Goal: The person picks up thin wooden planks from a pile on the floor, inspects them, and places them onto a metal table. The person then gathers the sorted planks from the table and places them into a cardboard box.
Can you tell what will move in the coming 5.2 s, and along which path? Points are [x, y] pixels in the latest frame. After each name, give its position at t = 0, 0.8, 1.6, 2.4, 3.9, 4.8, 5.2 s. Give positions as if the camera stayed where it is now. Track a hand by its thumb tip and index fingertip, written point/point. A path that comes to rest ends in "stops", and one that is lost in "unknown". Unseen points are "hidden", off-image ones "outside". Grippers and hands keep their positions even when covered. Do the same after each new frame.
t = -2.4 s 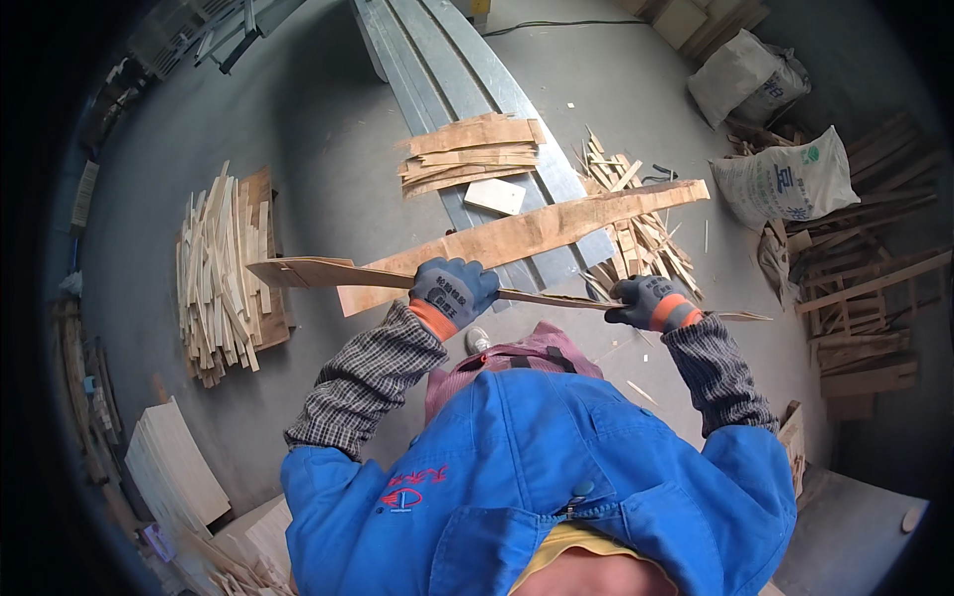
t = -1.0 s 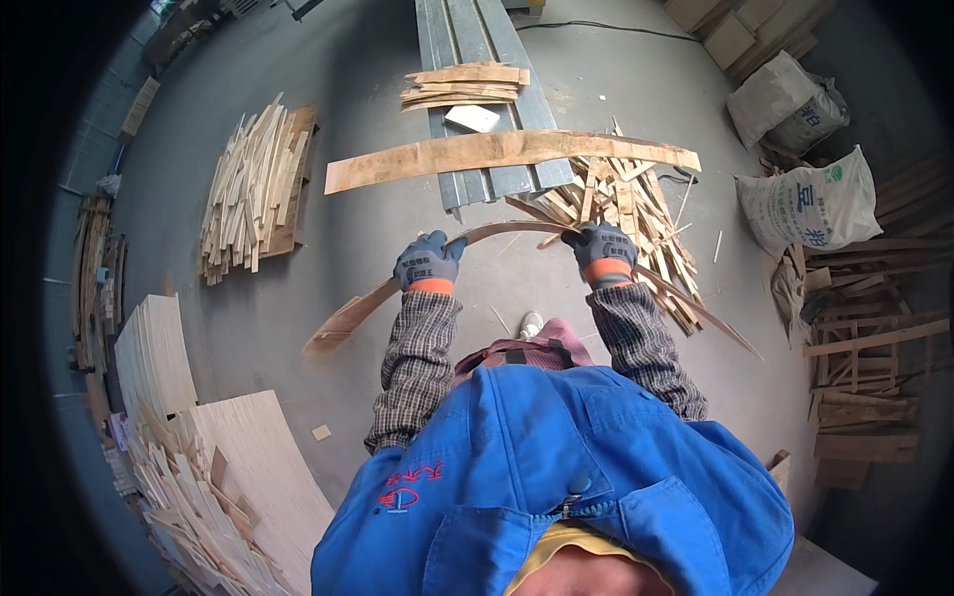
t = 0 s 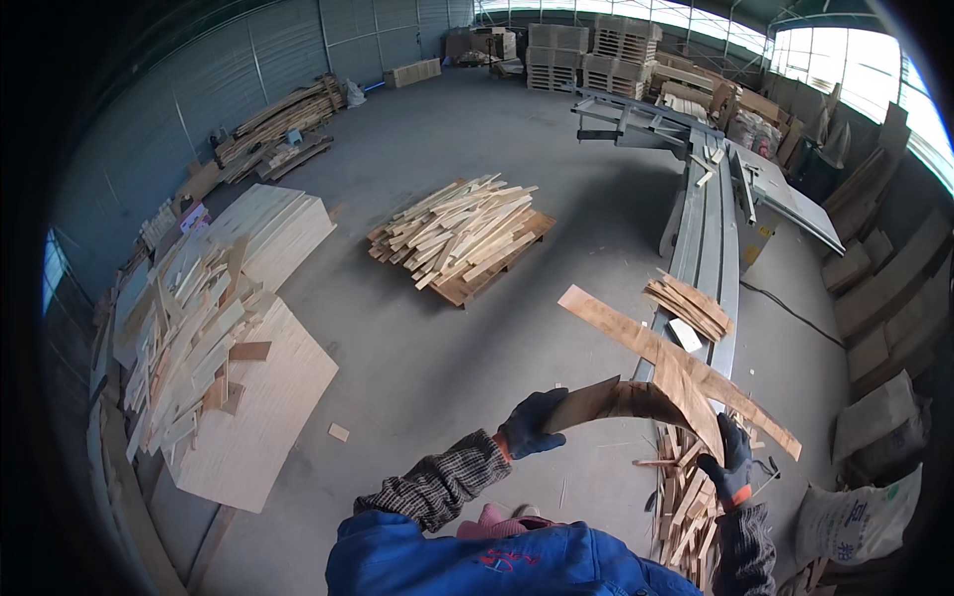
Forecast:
long thin veneer strips: [644, 398] [746, 367] [758, 432] [715, 446] [736, 472] hidden hidden
long tapered veneer plank: [686, 367] [686, 367] [686, 367] [686, 367] [686, 367] [680, 373] [670, 388]
short wide veneer piece: hidden hidden hidden [783, 442] [734, 589] [575, 354] [659, 291]
left hand: [561, 440]/[563, 393] [701, 434]/[687, 395] [733, 463]/[736, 426] [706, 447]/[711, 429] [704, 506]/[692, 512] [571, 359]/[566, 353] [653, 295]/[654, 296]
right hand: [699, 464]/[724, 419] [773, 436]/[792, 411] [763, 452]/[773, 417] [814, 441]/[812, 431] outside [679, 398]/[694, 383] [689, 406]/[705, 369]

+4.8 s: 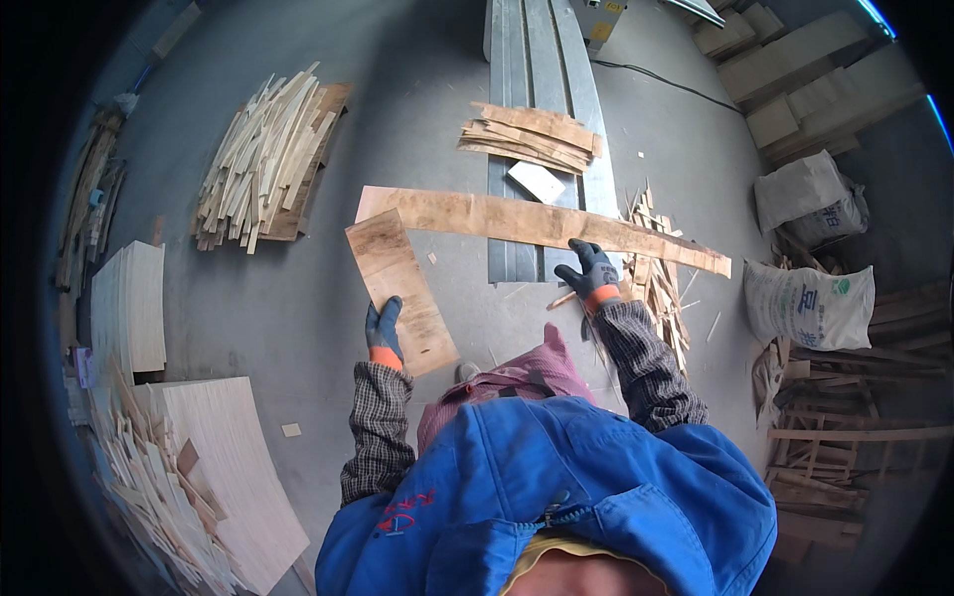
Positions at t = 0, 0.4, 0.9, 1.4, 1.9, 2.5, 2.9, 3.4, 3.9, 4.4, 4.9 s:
long tapered veneer plank: [552, 225] [548, 248] [542, 271] [535, 275] [581, 286] [600, 269] [586, 279] [566, 265] [578, 277] [589, 291] [582, 273]
short wide veneer piece: [401, 292] [478, 145] [525, 120] [525, 120] [525, 120] [525, 120] hidden hidden hidden hidden hidden
short veneer piece with jagged end: hidden hidden hidden hidden hidden [475, 141] [527, 126] stops
left hand: [401, 299]/[394, 287] [471, 155]/[475, 150] [462, 206]/[454, 178] [455, 236]/[447, 240] [480, 254]/[479, 261] [473, 107]/[467, 113] [484, 136]/[479, 125] [466, 240]/[467, 237] [464, 238]/[463, 238] [461, 263]/[460, 279] [488, 189]/[482, 198]
right hand: [560, 272]/[573, 243] [578, 264]/[583, 209] [586, 247]/[589, 231] [550, 233]/[549, 207] [499, 231]/[493, 205] [498, 232]/[492, 205] [573, 227]/[574, 208] [509, 240]/[509, 230] [512, 234]/[508, 226] [513, 234]/[508, 228] [575, 221]/[578, 208]

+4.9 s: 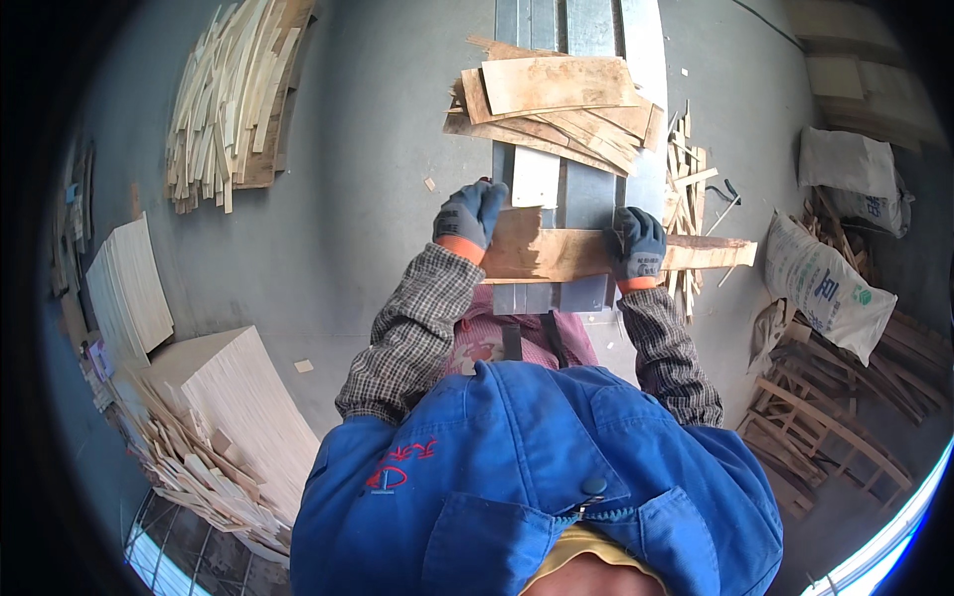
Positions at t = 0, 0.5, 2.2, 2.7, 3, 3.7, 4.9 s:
long tapered veneer plank: [604, 253] [599, 259] [573, 252] [589, 263] [574, 248] [584, 254] [501, 231]
left hand: [500, 189]/[490, 193] [477, 220]/[468, 219] [406, 198]/[406, 213] [488, 211]/[476, 218] [453, 215]/[442, 218] [491, 215]/[491, 227] [381, 209]/[420, 194]
right hand: [610, 232]/[617, 218] [552, 242]/[553, 227] [488, 227]/[488, 217] [522, 237]/[525, 217] [574, 227]/[576, 215] [565, 233]/[564, 219] [552, 250]/[538, 230]

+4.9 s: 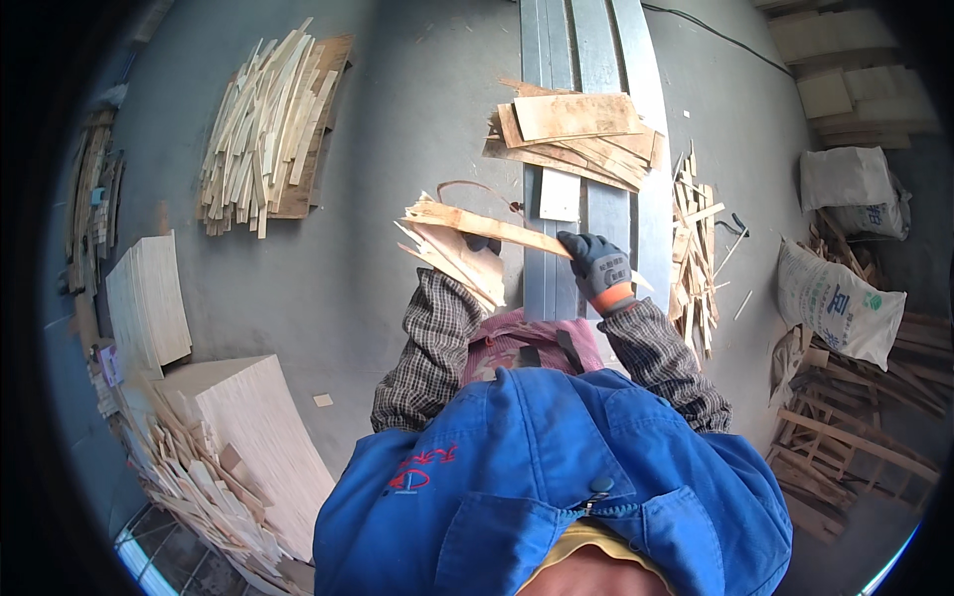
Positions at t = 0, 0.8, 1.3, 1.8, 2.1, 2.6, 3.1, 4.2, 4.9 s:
long tapered veneer plank: [529, 238] [485, 201] [470, 185] [475, 248] [516, 277] [501, 228] [465, 182] [559, 177] [597, 156]
short veneer piece with jagged end: [575, 115] [575, 115] [575, 115] [575, 115] [575, 115] [575, 115] [575, 115] [575, 115] [547, 105]
stack of short veneer pieces: [575, 142] [575, 142] [575, 142] [575, 142] [575, 142] [575, 142] [575, 142] [573, 172] [593, 161]
left hand: [425, 218]/[459, 205] [383, 139]/[409, 143] [380, 120]/[418, 106] [476, 134]/[483, 173] [541, 211]/[544, 240] [502, 163]/[509, 186] [416, 140]/[430, 151] [554, 183]/[531, 185] [585, 157]/[561, 149]
right hand: [574, 257]/[562, 239] [494, 268]/[493, 244] [489, 256]/[492, 219] [501, 284]/[488, 272] [506, 326]/[486, 317] [537, 283]/[520, 270] [569, 223]/[552, 233] [574, 142]/[581, 133] [611, 150]/[601, 143]

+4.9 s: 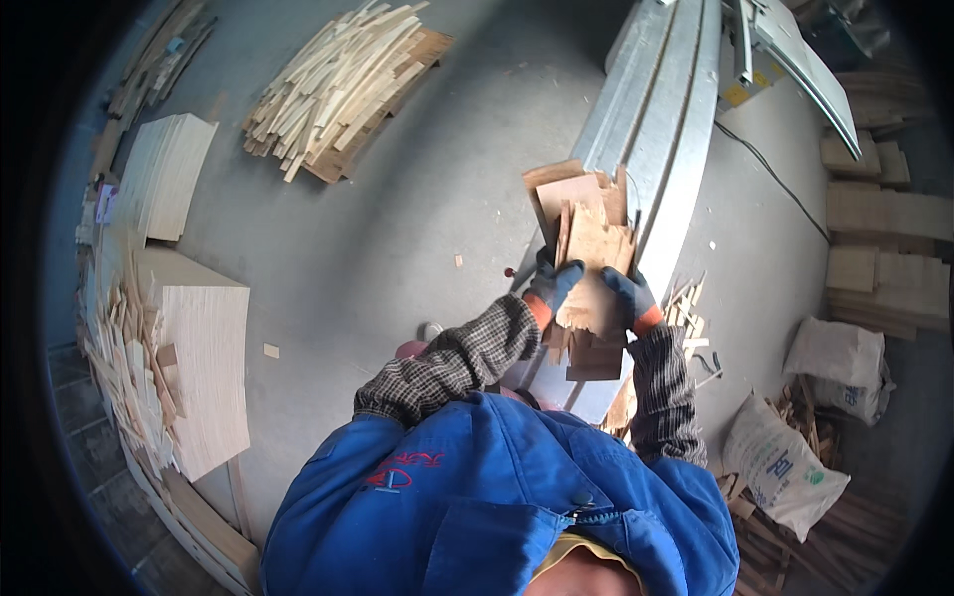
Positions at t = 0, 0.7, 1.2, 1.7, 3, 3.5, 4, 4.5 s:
stack of short veneer pieces: [587, 271] [278, 243] [168, 251] [127, 208] [158, 68] [175, 39] [189, 22] [190, 17]
left hand: [581, 265]/[566, 247] [304, 242]/[308, 236] [186, 250]/[189, 237] [149, 211]/[145, 219] [161, 81]/[168, 76] [179, 48]/[183, 45] [189, 29]/[192, 28] [196, 21]/[194, 24]
right hand: [608, 269]/[605, 256] [286, 216]/[294, 201] [184, 231]/[179, 210] [135, 195]/[135, 192] [171, 60]/[171, 55] [192, 32]/[194, 28] [212, 1]/[216, 1] [198, 16]/[200, 11]

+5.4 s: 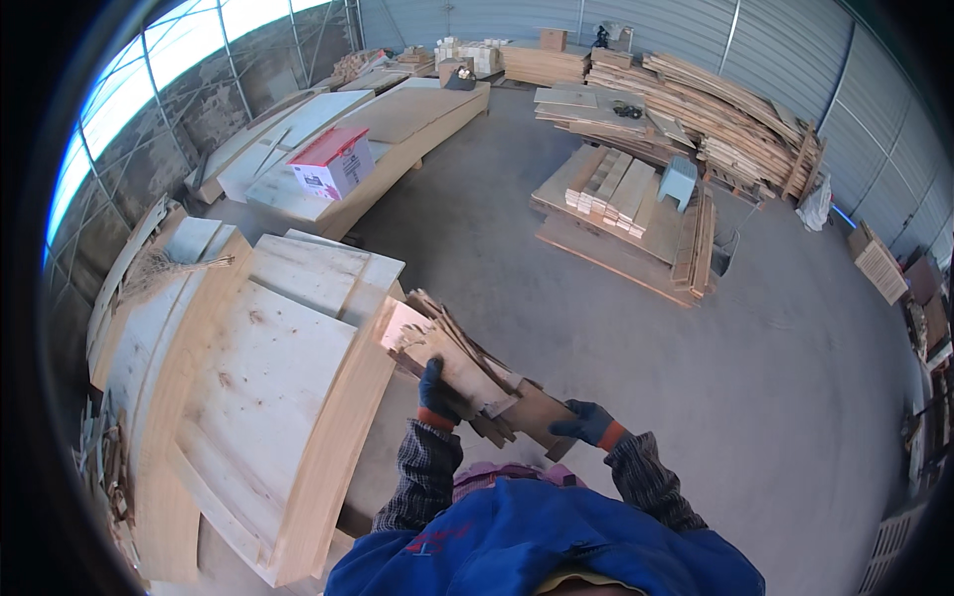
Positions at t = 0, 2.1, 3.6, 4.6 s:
stack of short veneer pieces: [474, 375] [473, 95] [456, 77] [461, 77]
left hand: [434, 359]/[455, 345] [471, 84]/[471, 83] [455, 75]/[453, 79] [457, 75]/[455, 80]
right hand: [552, 426]/[552, 410] [483, 116]/[486, 128] [472, 78]/[473, 80] [480, 65]/[479, 67]

